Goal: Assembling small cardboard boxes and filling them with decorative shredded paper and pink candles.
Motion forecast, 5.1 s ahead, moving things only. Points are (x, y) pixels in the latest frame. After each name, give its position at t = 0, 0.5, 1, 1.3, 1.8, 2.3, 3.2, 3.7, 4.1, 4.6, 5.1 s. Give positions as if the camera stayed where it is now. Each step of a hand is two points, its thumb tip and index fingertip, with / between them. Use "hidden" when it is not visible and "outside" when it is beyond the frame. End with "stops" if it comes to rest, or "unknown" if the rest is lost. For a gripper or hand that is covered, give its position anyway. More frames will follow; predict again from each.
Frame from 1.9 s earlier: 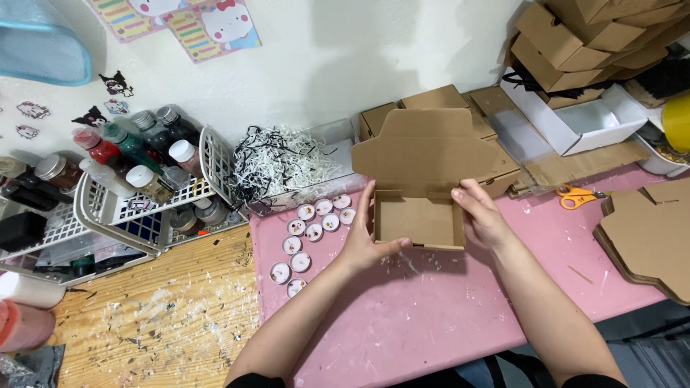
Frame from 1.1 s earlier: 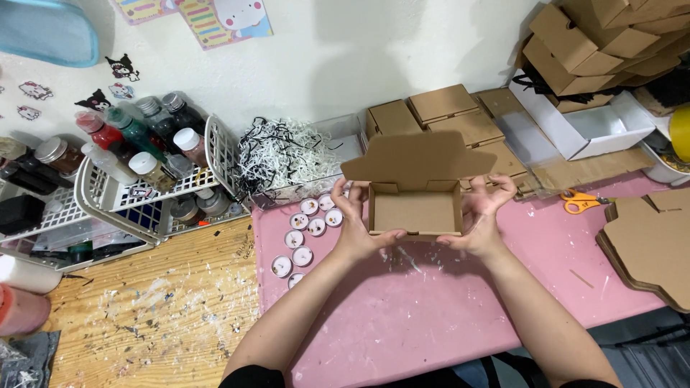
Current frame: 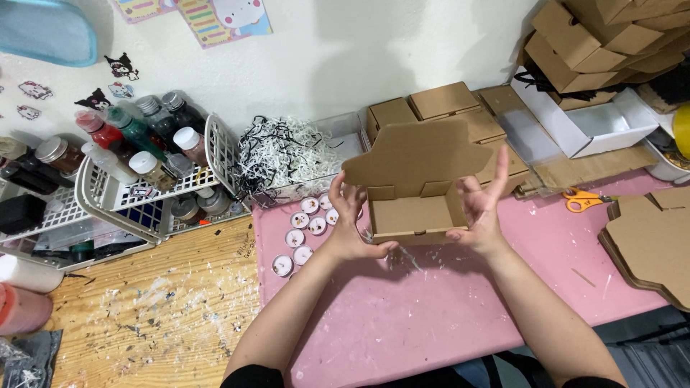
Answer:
small brown cardboard box: (415, 192) (417, 190) (422, 213) (413, 212) (420, 202) (407, 171) (507, 243) (532, 238) (559, 250) (472, 250) (438, 238)
left hand: (393, 244)/(341, 174) (395, 244)/(383, 186) (382, 253)/(379, 181) (396, 224)/(360, 167) (385, 235)/(377, 174) (375, 216)/(353, 156) (409, 234)/(393, 198) (431, 284)/(416, 236) (521, 293)/(537, 260) (404, 227)/(413, 220) (389, 224)/(379, 202)
right hand: (442, 232)/(505, 154) (445, 229)/(493, 162) (476, 213)/(478, 177) (439, 211)/(434, 197) (470, 186)/(467, 180) (448, 136)/(452, 124) (567, 222)/(575, 199) (608, 223)/(619, 202) (645, 237)/(655, 220) (515, 217)/(516, 197) (454, 206)/(460, 185)

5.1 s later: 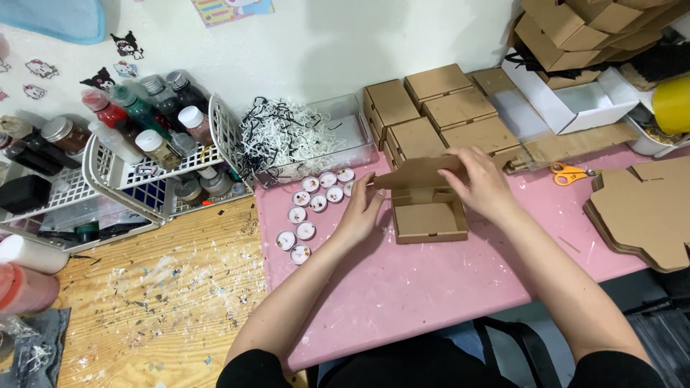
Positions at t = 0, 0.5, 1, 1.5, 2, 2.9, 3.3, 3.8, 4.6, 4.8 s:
small brown cardboard box: (427, 203) (436, 207) (436, 213) (418, 210) (416, 207) (410, 216) stops
clump of white shredded paper: hidden hidden hidden hidden hidden (322, 124) (345, 95) (335, 127) (397, 57) (417, 100)
left hand: (381, 193)/(372, 173) (381, 142)/(390, 138) (370, 161)/(389, 161) (407, 227)/(397, 196) (399, 259)/(404, 233) (328, 143)/(312, 110) (297, 131)/(299, 131) (325, 129)/(323, 117) (296, 131)/(300, 132) (300, 143)/(306, 125)
right hand: (442, 173)/(449, 152) (458, 179)/(463, 152) (452, 182)/(455, 149) (433, 185)/(434, 163) (427, 177)/(434, 139) (329, 127)/(329, 124) (370, 78)/(370, 69) (337, 125)/(335, 110) (421, 41)/(421, 43) (447, 81)/(445, 70)

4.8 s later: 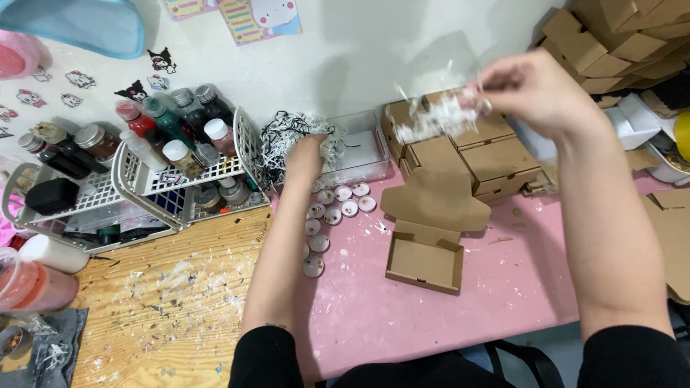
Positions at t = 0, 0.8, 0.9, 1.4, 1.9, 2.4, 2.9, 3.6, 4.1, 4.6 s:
small brown cardboard box: (428, 237) (429, 225) (430, 225) (430, 222) (432, 219) (421, 230) stops
clump of white shredded paper: (437, 119) (425, 253) (425, 255) (427, 254) (425, 257) (415, 253) stops
small clear plastic bag: hidden hidden hidden hidden (523, 129) (527, 130) (430, 194) (424, 191) (415, 180) (396, 175)
left hand: (316, 156)/(323, 138) (406, 252)/(415, 236) (409, 252)/(420, 232) (421, 254)/(425, 240) (442, 253)/(445, 239) (442, 217)/(440, 209) (414, 162)/(416, 147) (412, 176)/(408, 173) (405, 178)/(400, 174) (398, 178)/(395, 160)
right hand: (469, 101)/(466, 90) (449, 260)/(440, 246) (451, 262)/(438, 244) (489, 202)/(485, 193) (524, 152)/(526, 140) (534, 138)/(540, 136) (461, 185)/(461, 179) (425, 171)/(426, 159) (425, 160)/(415, 151) (418, 169)/(408, 159)

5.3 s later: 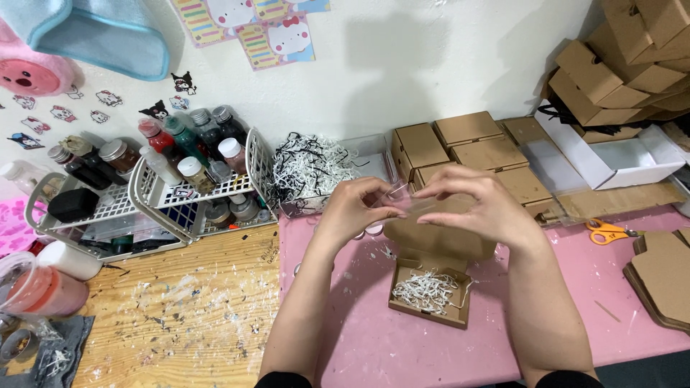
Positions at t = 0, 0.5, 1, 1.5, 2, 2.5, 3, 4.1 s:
small clear plastic bag: (401, 203) (399, 206) (399, 205) (398, 212) (405, 214) (371, 231) (331, 223) (349, 224)
pink tealight candle: (326, 264) (326, 264) (326, 264) (326, 264) (326, 264) (326, 264) hidden (354, 243)
left hand: (401, 213)/(396, 198) (404, 216)/(394, 198) (404, 211)/(395, 197) (402, 215)/(401, 194) (405, 212)/(402, 189) (374, 214)/(367, 205) (340, 202)/(332, 197) (355, 203)/(348, 198)
right hand: (428, 222)/(420, 198) (420, 207)/(424, 195) (420, 201)/(431, 186) (418, 206)/(416, 185) (416, 212)/(416, 192) (405, 215)/(400, 188) (316, 309)/(310, 290) (360, 273)/(363, 251)

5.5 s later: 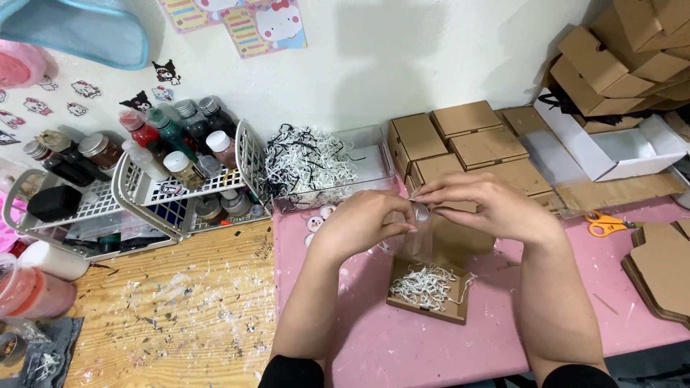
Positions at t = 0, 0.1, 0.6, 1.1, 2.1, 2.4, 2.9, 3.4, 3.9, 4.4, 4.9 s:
small brown cardboard box: (431, 267) (431, 267) (431, 267) (431, 267) (433, 244) (426, 239) (422, 238) (434, 206) (415, 172) (415, 174) (413, 177)
clump of white shredded paper: (424, 286) (424, 286) (424, 286) (424, 286) (432, 269) (426, 261) (424, 261) (437, 227) (423, 191) stops
small clear plastic bag: (417, 231) (418, 232) (414, 234) (426, 203) (432, 274) (428, 267) (421, 265) (431, 233) (416, 197) stops
pink tealight candle: (419, 212) (419, 214) (412, 244) (421, 218) hidden hidden (405, 268) (413, 235) (397, 199) stops
left hand: (411, 233)/(410, 223) (411, 234)/(409, 225) (416, 227)/(410, 217) (417, 208)/(411, 172) (423, 303)/(425, 274) (419, 293)/(417, 267) (419, 298)/(374, 229) (428, 264)/(371, 198) (417, 222)/(369, 164) (419, 228)/(367, 171) (415, 228)/(352, 177)
right hand: (439, 218)/(415, 200) (436, 218)/(418, 202) (427, 213)/(416, 199) (454, 193)/(449, 186) (450, 270)/(450, 263) (448, 267)/(451, 253) (456, 252)/(467, 233) (473, 218)/(475, 213) (442, 207)/(450, 179) (446, 205)/(448, 171) (469, 196)/(473, 179)

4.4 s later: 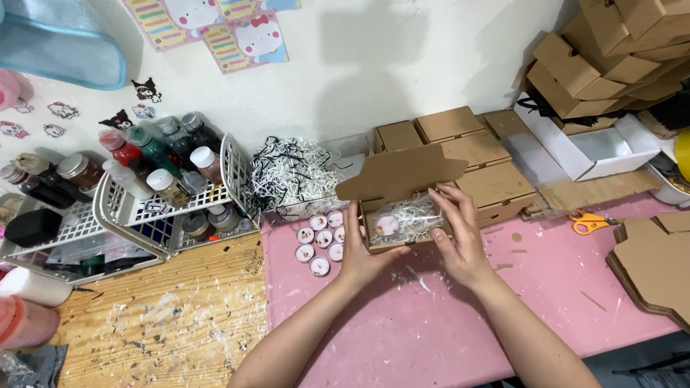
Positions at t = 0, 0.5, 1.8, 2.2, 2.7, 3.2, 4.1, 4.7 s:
small brown cardboard box: (401, 200) (399, 202) (401, 212) (402, 224) (403, 226) (408, 231) (413, 257) (411, 250)
left hand: (408, 251)/(353, 194) (405, 250)/(338, 200) (399, 250)/(357, 216) (398, 250)/(363, 220) (398, 248)/(365, 209) (398, 254)/(380, 215) (408, 272)/(396, 218) (400, 265)/(390, 214)
right hand: (434, 229)/(434, 193) (457, 217)/(460, 200) (450, 224)/(450, 204) (453, 221)/(451, 217) (449, 224)/(447, 214) (440, 251)/(428, 223) (440, 254)/(419, 242) (431, 267)/(413, 230)

